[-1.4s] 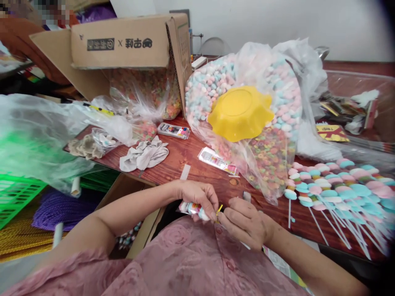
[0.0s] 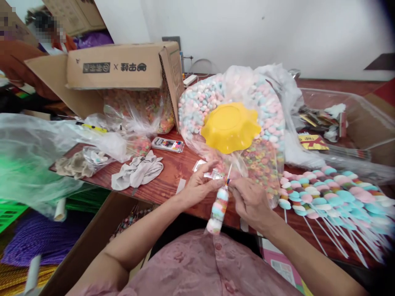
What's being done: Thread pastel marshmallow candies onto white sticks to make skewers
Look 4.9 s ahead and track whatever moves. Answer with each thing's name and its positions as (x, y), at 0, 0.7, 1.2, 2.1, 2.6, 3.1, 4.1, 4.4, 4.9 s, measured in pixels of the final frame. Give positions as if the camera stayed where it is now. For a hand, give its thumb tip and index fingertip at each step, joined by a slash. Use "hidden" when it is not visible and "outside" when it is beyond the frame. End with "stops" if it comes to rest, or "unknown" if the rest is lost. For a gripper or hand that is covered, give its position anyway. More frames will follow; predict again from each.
wrapped marshmallow skewer: (218, 210) (216, 200) hidden hidden hidden hidden hidden hidden hidden
pink and blue marshmallow skewer: hidden hidden hidden hidden (298, 195) (279, 189) (234, 199) (231, 206) (224, 208)
clear printed candy wrapper: (209, 170) (209, 170) (209, 170) (217, 174) (216, 174) (212, 184) (206, 191) (210, 197) (212, 204)
left hand: (223, 182)/(223, 165) (218, 203)/(221, 201) unknown
right hand: (233, 189)/(229, 195) (222, 202)/(224, 204) (308, 204)/(308, 206) (320, 216)/(322, 217) (321, 211)/(319, 215) (305, 227)/(307, 219) (263, 220)/(259, 218) (264, 223)/(256, 221) (258, 220)/(249, 219)

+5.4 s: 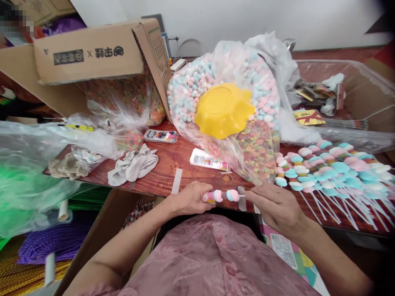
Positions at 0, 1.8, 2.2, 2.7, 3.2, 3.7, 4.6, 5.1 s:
pink and blue marshmallow skewer: (220, 196) (224, 204) (221, 199) (219, 199) (221, 184) (218, 191) stops
clear printed candy wrapper: (210, 197) (213, 201) (214, 197) (213, 199) (208, 182) (206, 190) (209, 192) (210, 185)
left hand: (210, 205)/(206, 202) (225, 214)/(215, 202) (219, 200)/(212, 195) (221, 208)/(211, 199) (203, 189)/(208, 166) (209, 200)/(203, 195) (207, 195)/(203, 193) (217, 193)/(206, 189)

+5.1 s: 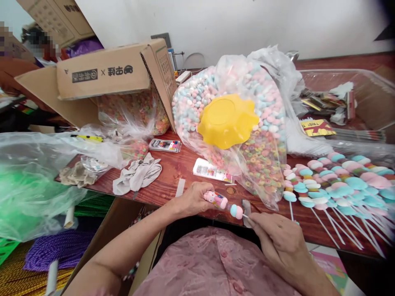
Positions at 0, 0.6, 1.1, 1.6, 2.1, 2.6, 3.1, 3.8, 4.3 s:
pink and blue marshmallow skewer: (223, 203) (222, 206) (220, 205) (219, 210) (220, 203) (219, 208) (222, 213) (229, 203) (230, 198)
clear printed candy wrapper: (214, 198) (216, 202) (216, 204) (190, 199) (215, 203) (214, 206) (221, 213) (229, 204) (230, 199)
left hand: (221, 207)/(209, 202) (212, 200)/(209, 199) (214, 200)/(210, 200) (224, 214)/(217, 209) (214, 209)/(208, 206) (222, 218)/(209, 210) (234, 234)/(224, 224) (234, 192)/(228, 196) (229, 187)/(232, 189)
right hand: (256, 222)/(248, 222) (248, 221)/(250, 233) (244, 211)/(248, 224) (232, 211)/(231, 220) (238, 204)/(237, 212) (245, 218)/(242, 229) (235, 213)/(234, 222) (243, 193)/(243, 197) (238, 189)/(235, 193)

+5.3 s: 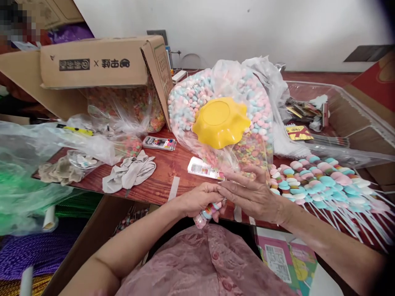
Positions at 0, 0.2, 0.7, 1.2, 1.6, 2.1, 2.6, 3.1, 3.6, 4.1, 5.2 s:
pink and blue marshmallow skewer: (209, 213) (205, 209) (207, 213) (205, 207) (205, 203) (204, 201) (210, 208) (204, 204) (206, 200) (212, 201) (197, 208)
clear printed candy wrapper: (207, 214) (204, 209) (206, 214) (205, 208) (204, 204) (204, 202) (210, 210) (203, 206) (205, 202) (212, 201) (196, 207)
gold twist tie: hidden hidden hidden hidden (245, 203) (239, 199) (220, 181) (209, 186) (210, 184) (215, 190) (208, 218)
left hand: (230, 198)/(223, 207) (225, 197)/(219, 206) (224, 201)/(218, 209) (228, 201)/(230, 204) (212, 189)/(208, 191) (211, 188)/(207, 190) (223, 192)/(221, 197) (215, 191)/(215, 194) (216, 189)/(212, 197) (220, 196)/(215, 202) (202, 209)/(199, 197)
right hand: (234, 197)/(221, 195) (229, 191)/(227, 197) (229, 201)/(218, 200) (234, 194)/(233, 199) (251, 204)/(249, 207) (248, 199)/(242, 198) (231, 194)/(219, 184) (225, 196)/(211, 189) (221, 199)/(224, 182) (218, 200)/(220, 205) (214, 218)/(212, 224)

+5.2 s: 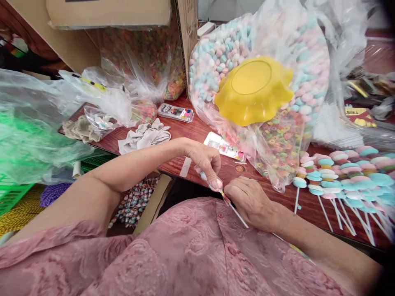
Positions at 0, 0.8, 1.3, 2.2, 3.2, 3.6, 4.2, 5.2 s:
pink and blue marshmallow skewer: (213, 182) (250, 196) (233, 195) hidden hidden hidden hidden hidden
white and blue marshmallow skewer: hidden hidden hidden hidden hidden (291, 173) (263, 177) (259, 166)
clear printed candy wrapper: (212, 181) (250, 196) (233, 195) hidden hidden hidden hidden hidden
clear printed candy wrapper: hidden hidden hidden (228, 147) (227, 147) (229, 150) (215, 164) (215, 162)
left hand: (219, 183)/(217, 171) (246, 158)/(243, 135) (241, 177)/(246, 171) (211, 166)/(211, 166) (228, 152)/(224, 155) (230, 152)/(228, 153) (213, 169)/(215, 169) (211, 166)/(211, 168)
right hand: (230, 194)/(226, 199) (245, 169)/(238, 172) (241, 172)/(232, 172) (274, 191)/(264, 191) unknown

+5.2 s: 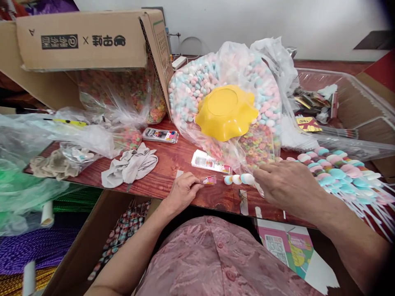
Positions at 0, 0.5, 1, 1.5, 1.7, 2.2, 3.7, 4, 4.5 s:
white and blue marshmallow skewer: (244, 179) (244, 184) (231, 183) (235, 184) (237, 185) (237, 194) (228, 196) (225, 194) (228, 198)
clear printed candy wrapper: (205, 180) (206, 181) (206, 181) (206, 183) (209, 183) (212, 188) (219, 195) (214, 191) (221, 200)
left hand: (202, 184)/(201, 187) (201, 184)/(202, 186) (200, 184)/(202, 186) (201, 185)/(200, 188) (204, 186)/(204, 188) (207, 188)/(208, 190) (231, 211)/(218, 200) (216, 197)/(211, 195) (236, 227)/(218, 208)
right hand: (259, 175)/(258, 180) (264, 185)/(261, 190) (244, 179)/(244, 189) unknown

